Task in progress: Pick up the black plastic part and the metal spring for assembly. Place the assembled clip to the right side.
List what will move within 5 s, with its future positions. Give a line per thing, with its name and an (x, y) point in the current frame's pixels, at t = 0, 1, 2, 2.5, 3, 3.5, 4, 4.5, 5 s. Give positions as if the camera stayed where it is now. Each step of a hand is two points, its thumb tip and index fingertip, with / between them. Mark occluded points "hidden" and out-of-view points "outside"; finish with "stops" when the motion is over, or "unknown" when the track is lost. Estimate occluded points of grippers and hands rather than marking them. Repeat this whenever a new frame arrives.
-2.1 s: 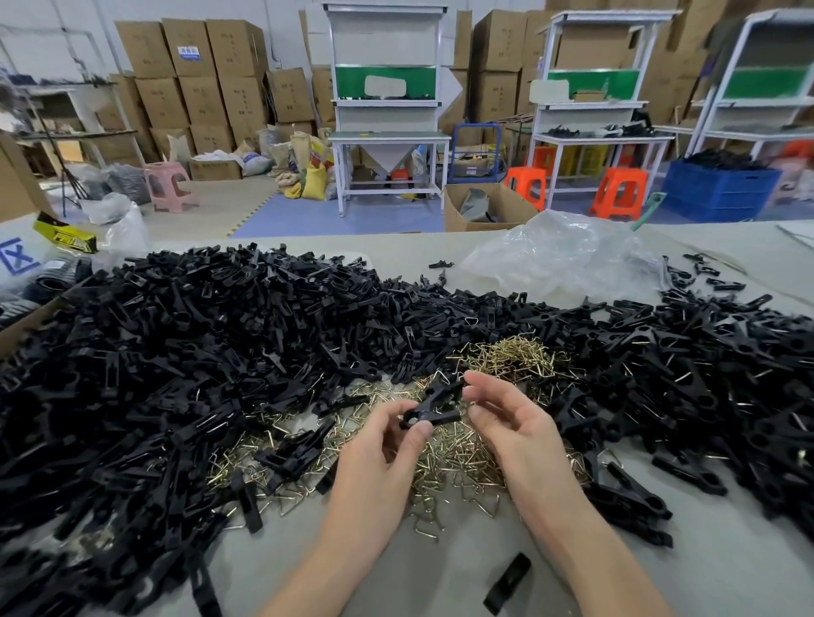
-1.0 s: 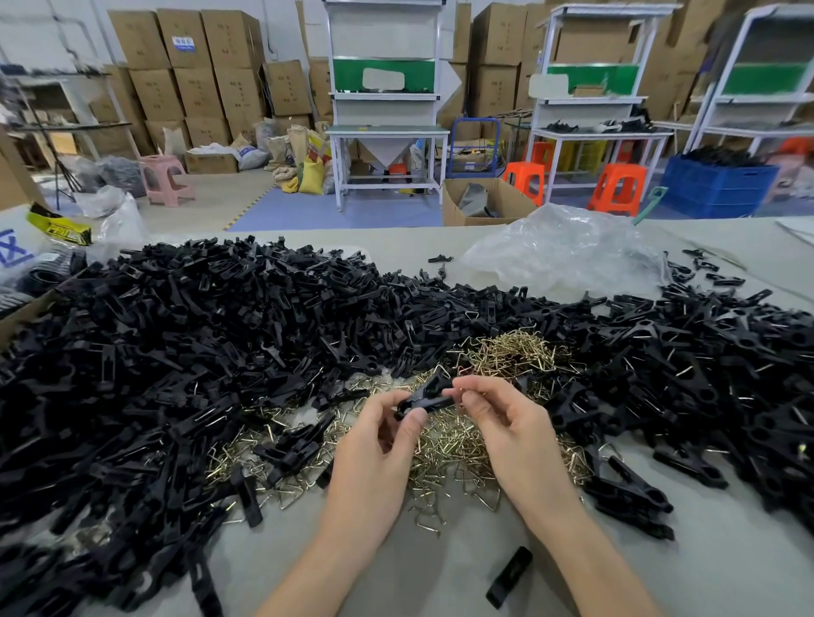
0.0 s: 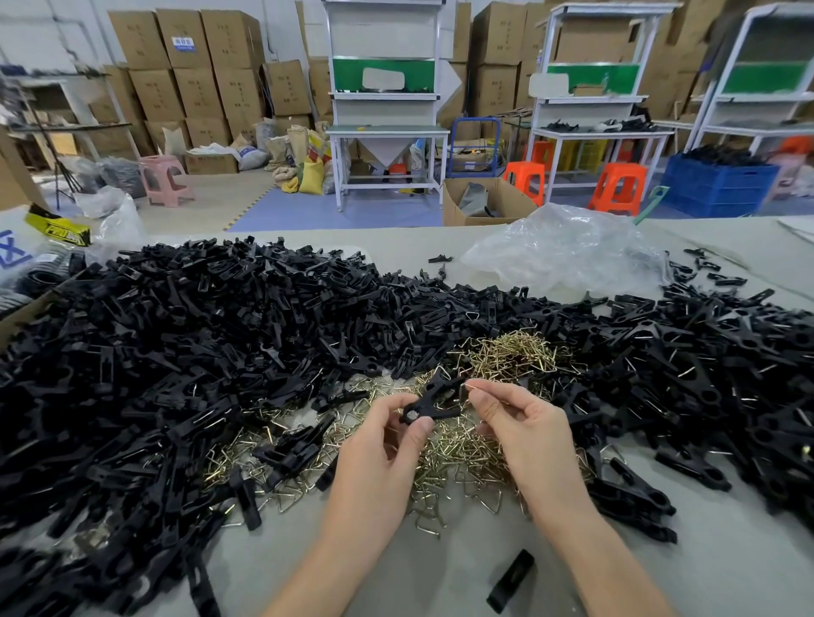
black plastic clip: (431, 401) (432, 404) (437, 407) (433, 405) (434, 410) (460, 449) (466, 450) (469, 458) (436, 402)
brass wire spring: (463, 392) (458, 400) (453, 403) (444, 408) (443, 415) hidden hidden hidden hidden
left hand: (427, 420)/(423, 406) (427, 423)/(427, 410) (435, 429)/(433, 406) (424, 427)/(429, 401) (421, 425)/(430, 400) (455, 450)/(468, 440) (456, 457)/(472, 395) (453, 468)/(481, 403) (440, 435)/(448, 419)
right hand: (471, 390)/(468, 376) (470, 400)/(461, 396) (465, 399)/(463, 392) (452, 407)/(449, 397) (444, 401)/(434, 412) (451, 442)/(406, 400) (446, 428)/(399, 403) (447, 433)/(413, 421) (425, 406)/(408, 391)

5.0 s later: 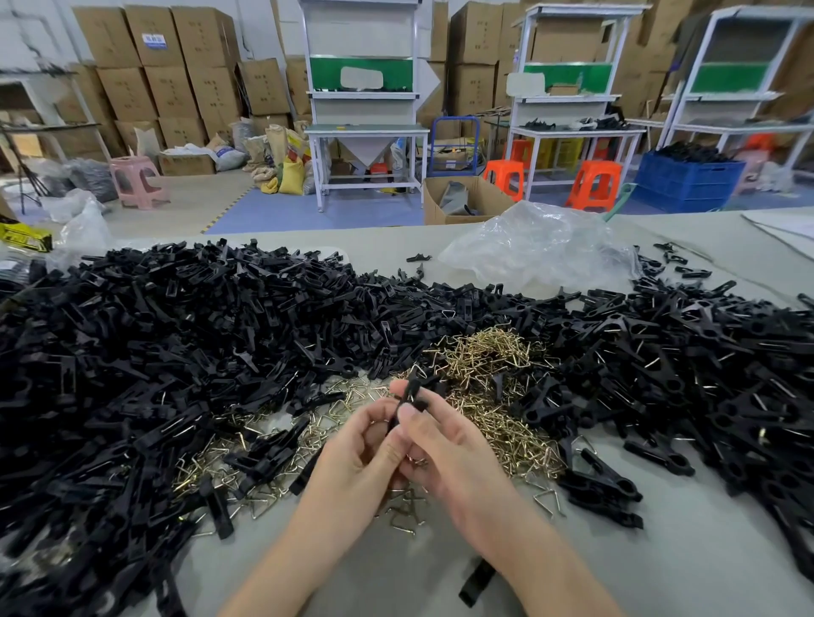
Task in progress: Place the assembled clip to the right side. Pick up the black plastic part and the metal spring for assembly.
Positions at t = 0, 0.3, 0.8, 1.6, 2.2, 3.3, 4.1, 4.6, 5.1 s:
black plastic clip: (408, 401) (505, 341) hidden hidden hidden hidden hidden hidden hidden
black plastic clip: hidden hidden hidden hidden (408, 437) (378, 401) (412, 398) (405, 403) (398, 400)
left hand: (412, 434)/(421, 418) (401, 425)/(408, 402) (329, 424)/(311, 400) (352, 401)/(367, 386) (383, 402)/(397, 382) (305, 368)/(313, 352) (352, 390)/(374, 375) (367, 400)/(363, 363) (377, 414)/(376, 371)
right hand: (396, 406)/(381, 391) (510, 330)/(492, 322) (436, 381)/(431, 345) (363, 446)/(353, 404) (377, 430)/(363, 401) (380, 420)/(374, 391) (398, 407)/(389, 389) (393, 406)/(381, 385) (396, 412)/(390, 388)

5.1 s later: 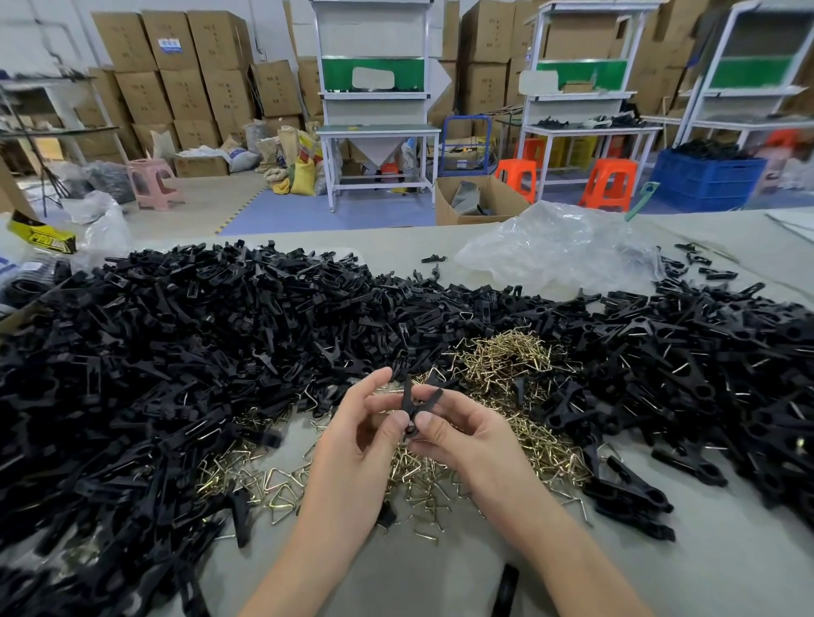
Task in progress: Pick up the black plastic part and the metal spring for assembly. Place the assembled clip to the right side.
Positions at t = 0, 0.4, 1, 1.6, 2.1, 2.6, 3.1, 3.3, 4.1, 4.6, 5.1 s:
black plastic clip: (417, 406) (419, 407) (414, 402) (383, 397) (391, 396) (415, 403) (431, 417) (431, 418) (457, 446) (460, 452) (435, 396)
left hand: (396, 420)/(396, 375) (403, 418)/(410, 400) (409, 422)/(412, 392) (378, 412)/(376, 386) (383, 411)/(381, 383) (399, 420)/(408, 390) (408, 433)/(422, 402) (405, 434)/(419, 402) (445, 449)/(464, 419) (429, 453)/(464, 397) (424, 423)/(427, 393)
right hand: (415, 418)/(408, 392) (415, 420)/(409, 393) (425, 406)/(423, 392) (440, 429)/(439, 430) (468, 392)/(460, 376) (448, 410)/(438, 381) (441, 427)/(434, 392) (443, 429)/(431, 399) (435, 429)/(395, 390) (439, 420)/(403, 402) (469, 377)/(415, 375)

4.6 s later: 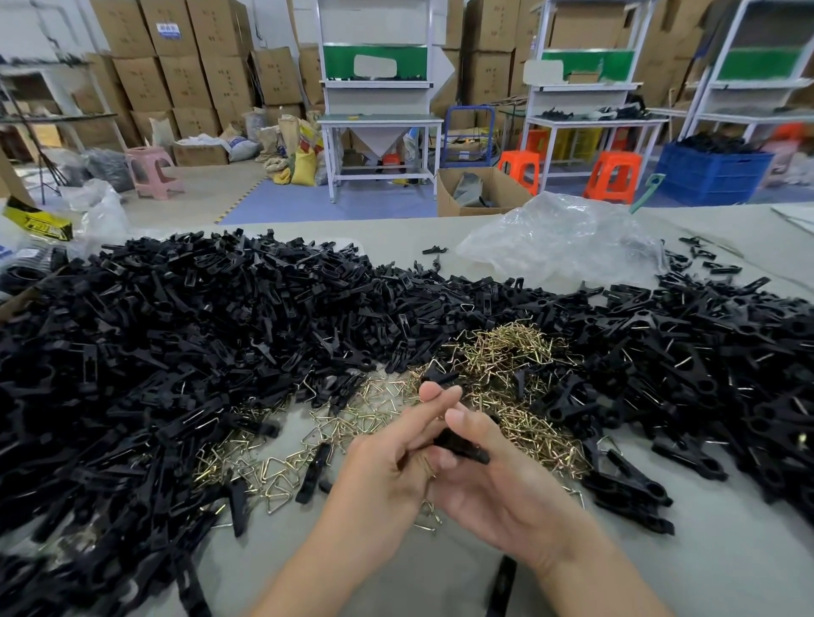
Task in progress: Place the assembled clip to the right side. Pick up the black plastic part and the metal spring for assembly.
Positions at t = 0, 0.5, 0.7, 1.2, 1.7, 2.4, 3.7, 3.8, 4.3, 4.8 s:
black plastic clip: (460, 445) (435, 388) (443, 392) hidden hidden hidden hidden hidden hidden hidden
black plastic clip: hidden hidden hidden hidden hidden (402, 413) (463, 427) (462, 426) (456, 412) (434, 416)
left hand: (428, 446)/(465, 390) (424, 415)/(428, 386) (437, 424)/(431, 395) (390, 429)/(374, 422) (350, 394)/(337, 435) (396, 416)/(409, 394) (333, 418)/(335, 418) (331, 419)/(332, 421) (359, 398)/(361, 394) (423, 425)/(418, 407)
right hand: (440, 413)/(403, 394) (471, 369)/(415, 367) (422, 411)/(418, 383) (585, 277)/(579, 265) (398, 432)/(388, 400) (426, 412)/(406, 401) (455, 408)/(449, 366) (457, 405)/(454, 364) (462, 391)/(452, 358) (443, 407)/(437, 377)

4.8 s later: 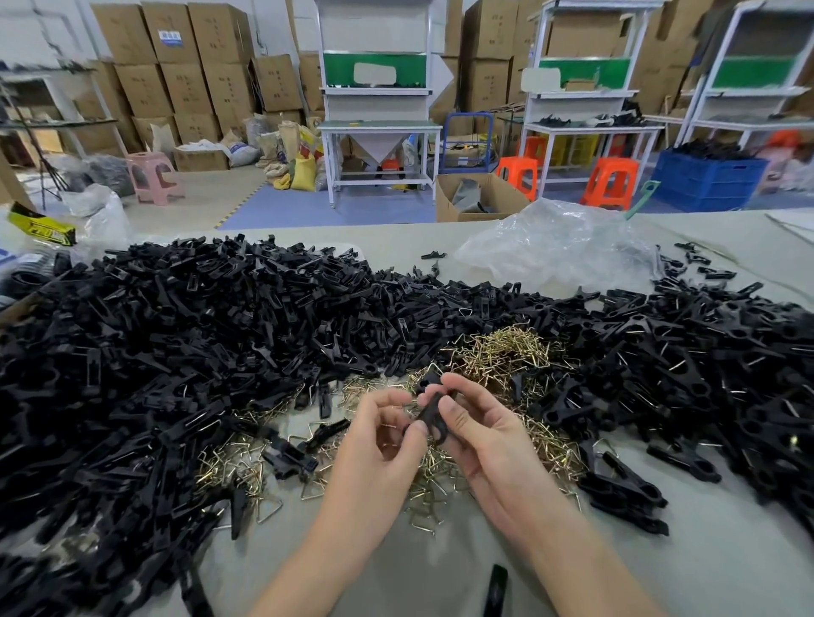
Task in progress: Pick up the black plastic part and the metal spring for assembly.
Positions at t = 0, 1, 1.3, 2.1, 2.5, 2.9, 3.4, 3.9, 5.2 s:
black plastic clip: (432, 417) (429, 407) (433, 408) (431, 412) (405, 394) (406, 392) (405, 393) (402, 393) (419, 399)
left hand: (422, 426)/(416, 409) (421, 420)/(424, 417) (443, 437)/(440, 408) (435, 432)/(431, 406) (402, 406)/(397, 389) (402, 406)/(395, 389) (402, 405)/(397, 392) (401, 403)/(395, 392) (414, 415)/(416, 389)
right hand: (441, 408)/(436, 379) (442, 409)/(442, 391) (447, 406)/(448, 389) (440, 407)/(447, 385) (485, 341)/(495, 314) (452, 386)/(456, 368) (488, 347)/(487, 331) (481, 366)/(475, 353) (459, 387)/(448, 380)

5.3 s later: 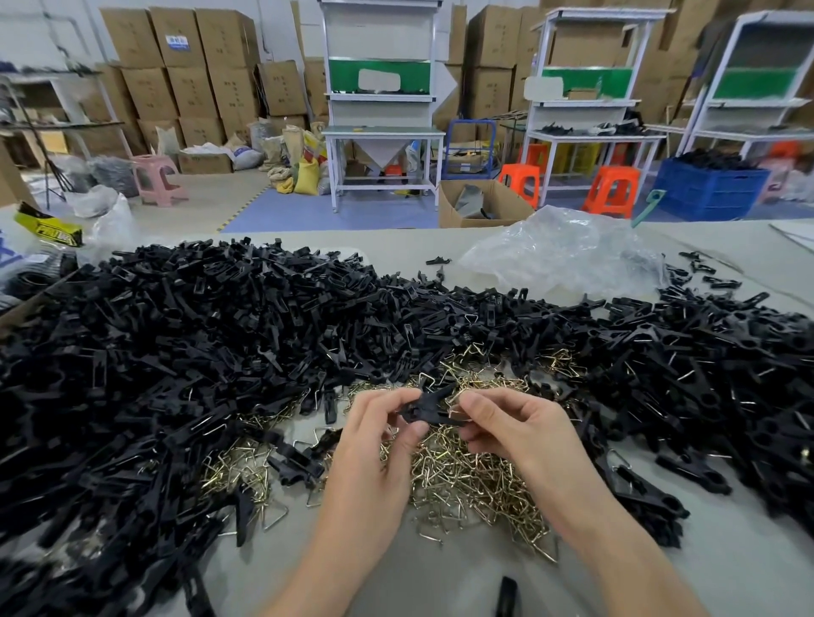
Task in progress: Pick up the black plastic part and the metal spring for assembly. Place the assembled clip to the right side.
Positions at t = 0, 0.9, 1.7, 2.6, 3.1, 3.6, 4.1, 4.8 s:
black plastic clip: (429, 407) (480, 447) (463, 424) hidden hidden hidden hidden hidden
black plastic clip half: hidden hidden hidden hidden hidden (367, 402) (382, 420) (409, 416)
black plastic clip half: hidden hidden hidden (430, 416) (430, 416) (433, 422) (439, 417) (452, 405)
left hand: (422, 425)/(426, 393) (471, 449)/(489, 417) (451, 437)/(465, 411) (383, 443)/(378, 419) (343, 403)/(340, 435) (373, 406)/(369, 397) (414, 422)/(410, 407) (426, 428)/(427, 389)
right hand: (466, 397)/(453, 398) (465, 411)/(415, 387) (473, 386)/(416, 384) (552, 325)/(551, 307) (437, 432)/(434, 412) (445, 420)/(440, 412) (434, 422)/(428, 394) (454, 407)/(447, 378)

